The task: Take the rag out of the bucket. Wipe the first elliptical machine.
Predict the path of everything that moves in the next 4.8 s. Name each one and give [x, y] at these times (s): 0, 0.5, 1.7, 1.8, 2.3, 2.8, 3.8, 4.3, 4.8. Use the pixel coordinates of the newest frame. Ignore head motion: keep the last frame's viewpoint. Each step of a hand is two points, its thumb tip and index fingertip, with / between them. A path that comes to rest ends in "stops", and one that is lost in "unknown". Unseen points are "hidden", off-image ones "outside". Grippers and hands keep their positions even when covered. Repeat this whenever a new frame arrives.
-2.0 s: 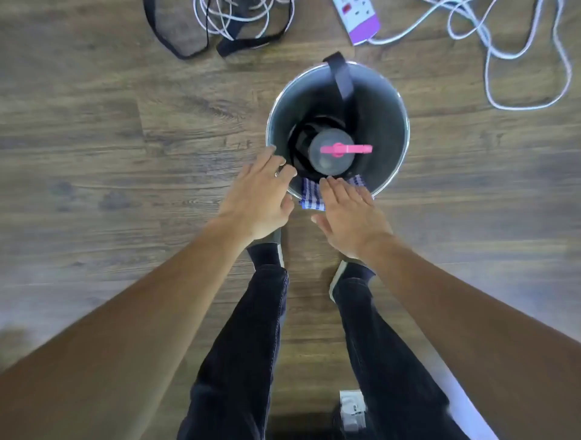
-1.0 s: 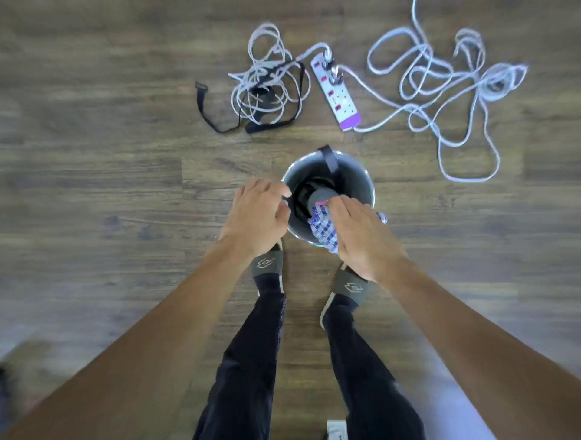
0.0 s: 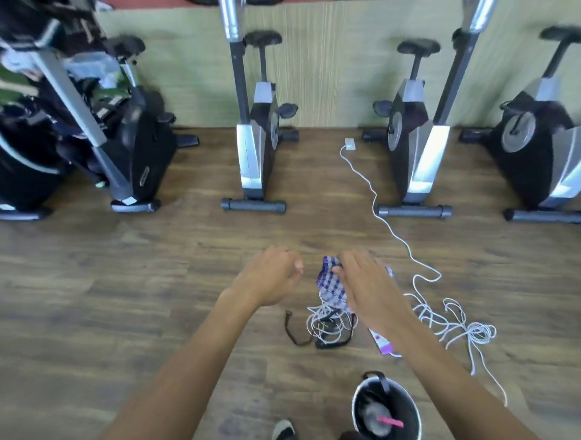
blue and white checkered rag: [333, 284] [308, 163] [352, 42] [358, 38] [377, 23] [396, 14] [413, 12] [409, 11] outside
left hand: [297, 268]/[299, 269] [282, 158]/[283, 164] [341, 39]/[341, 45] [347, 36]/[347, 42] [366, 27]/[371, 29] [394, 13]/[399, 6] [414, 4]/[410, 6] [413, 6]/[413, 7] outside
right hand: [340, 266]/[342, 275] [314, 149]/[315, 155] [360, 38]/[357, 33] [365, 29]/[365, 34] [383, 13]/[383, 21] [402, 4]/[402, 6] [419, 10]/[415, 14] [417, 4]/[415, 1] outside

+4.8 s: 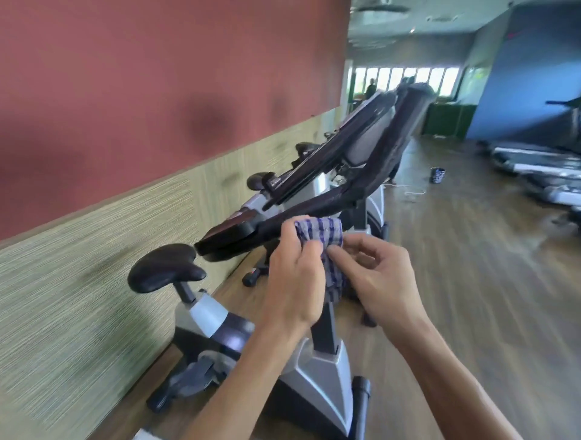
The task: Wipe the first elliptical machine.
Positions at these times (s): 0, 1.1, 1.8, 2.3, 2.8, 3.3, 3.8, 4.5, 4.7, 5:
blue and white checkered rag: [323, 245] [394, 110] [388, 99] [353, 177] [326, 192] [290, 200] [324, 175] [385, 131] [424, 101] [396, 140]
left hand: [315, 238]/[322, 225] [405, 100]/[389, 118] [388, 91]/[377, 120] [339, 166]/[333, 189] [320, 188]/[310, 198] [279, 184]/[275, 211] [333, 176]/[328, 197] [370, 126]/[374, 142] [439, 99]/[402, 83] [392, 156]/[377, 127]
right hand: [330, 249]/[327, 249] [442, 73]/[404, 83] [424, 88]/[398, 90] [416, 97]/[398, 90] [368, 156]/[376, 157] [364, 154]/[371, 159] [361, 156]/[361, 144] [436, 99]/[411, 78] [442, 110]/[403, 81] [458, 119]/[406, 86]

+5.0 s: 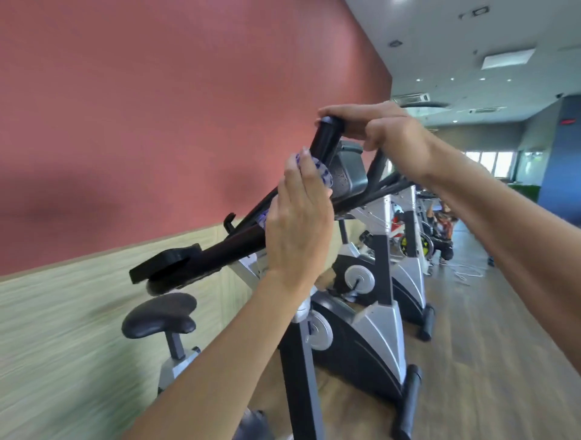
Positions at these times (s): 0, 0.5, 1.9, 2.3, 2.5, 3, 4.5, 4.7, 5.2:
blue and white checkered rag: [319, 171] [273, 203] [260, 238] [282, 229] [248, 248] [188, 274] [145, 275] [147, 268] [155, 260]
left hand: [319, 189]/[294, 158] [330, 161]/[306, 130] [263, 251]/[231, 224] [287, 240]/[253, 218] [250, 256]/[215, 233] [195, 273]/[149, 264] [147, 287]/[146, 265] [151, 274]/[155, 266] [163, 225]/[161, 255]
right hand: [367, 145]/[321, 120] [361, 144]/[319, 130] [320, 221]/[313, 170] [319, 239]/[309, 192] [284, 261]/[262, 224] [251, 276]/[234, 232] [239, 282]/[229, 239] [236, 280]/[233, 249] [218, 281]/[225, 270]

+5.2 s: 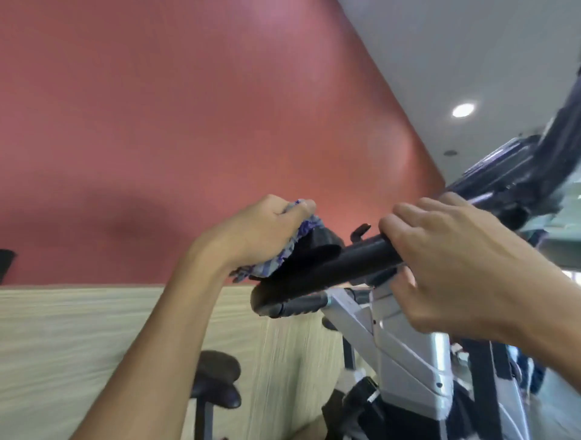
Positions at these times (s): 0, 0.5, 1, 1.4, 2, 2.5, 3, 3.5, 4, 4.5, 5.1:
blue and white checkered rag: [286, 245] [330, 230] [325, 236] [355, 227] [346, 229] [319, 252] [296, 271] [277, 287] [281, 288] [290, 290] [299, 292]
left hand: [312, 196]/[293, 240] [329, 211]/[344, 227] [310, 231]/[345, 228] [339, 218]/[376, 216] [329, 220]/[357, 242] [279, 255]/[278, 284] [277, 269]/[277, 294] [283, 269]/[289, 292] [287, 274]/[302, 287] [292, 284]/[296, 299] [306, 282]/[309, 295]
right hand: [400, 276]/[403, 266] [376, 265]/[392, 246] [378, 226]/[376, 243] [374, 227]/[371, 246] [372, 224]/[373, 221] [308, 238]/[331, 248] [305, 243]/[329, 253] [297, 249]/[325, 249] [295, 249]/[329, 238] [284, 257]/[312, 234] [273, 275]/[297, 246]

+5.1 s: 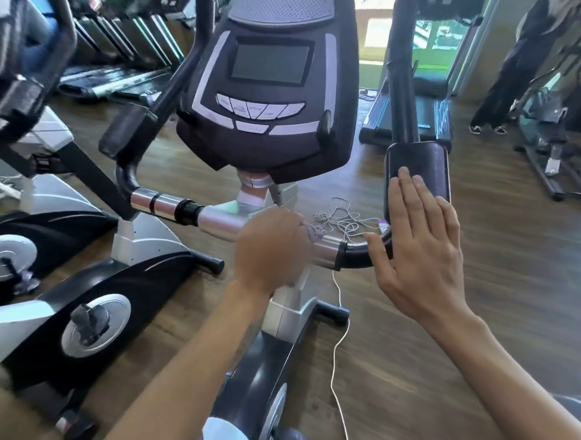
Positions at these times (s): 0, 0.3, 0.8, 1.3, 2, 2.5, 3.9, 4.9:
blue and white checkered rag: [314, 233] [252, 205] [246, 204] [262, 225] [267, 224] hidden [443, 200] [528, 235]
left hand: [295, 224]/[295, 230] [235, 187]/[235, 200] [235, 198]/[242, 204] [248, 209]/[260, 209] [253, 220]/[258, 209] [312, 226]/[311, 225] [446, 220]/[419, 171] [538, 231]/[514, 242]
right hand: [376, 230]/[403, 181] [343, 243]/[342, 212] [294, 235]/[304, 235] [296, 236]/[302, 227] [296, 239]/[302, 225] [392, 191]/[394, 159] [531, 201]/[486, 204] outside/[569, 264]

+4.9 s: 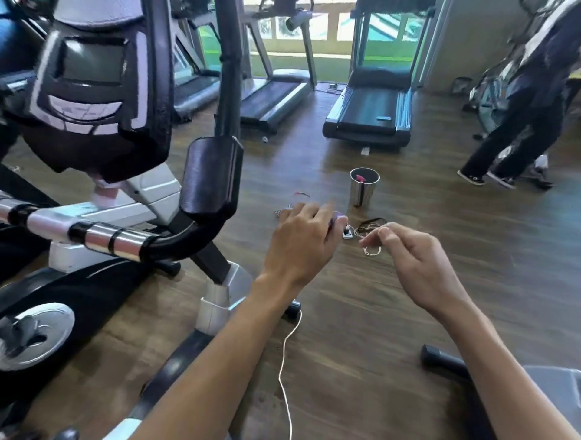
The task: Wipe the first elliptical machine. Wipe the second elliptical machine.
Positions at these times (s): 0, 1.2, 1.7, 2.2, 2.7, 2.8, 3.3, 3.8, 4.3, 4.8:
blue and white checkered rag: [334, 220] [334, 132] [283, 116] [217, 105] [149, 108] [140, 109] [96, 116] [90, 114] [86, 103] [97, 119]
left hand: [339, 217]/[326, 228] [338, 130]/[334, 136] [283, 111]/[284, 120] [215, 101]/[219, 109] [141, 104]/[151, 110] [130, 104]/[141, 112] [85, 114]/[100, 116] [75, 109]/[79, 112] [83, 99]/[79, 101] [101, 117]/[97, 122]
right hand: [384, 229]/[363, 246] [357, 131]/[354, 134] [302, 106]/[300, 109] [228, 98]/[227, 101] [154, 101]/[153, 103] [143, 104]/[142, 105] [101, 117]/[89, 115] [94, 114]/[77, 111] [80, 105]/[77, 102] [88, 107]/[90, 108]

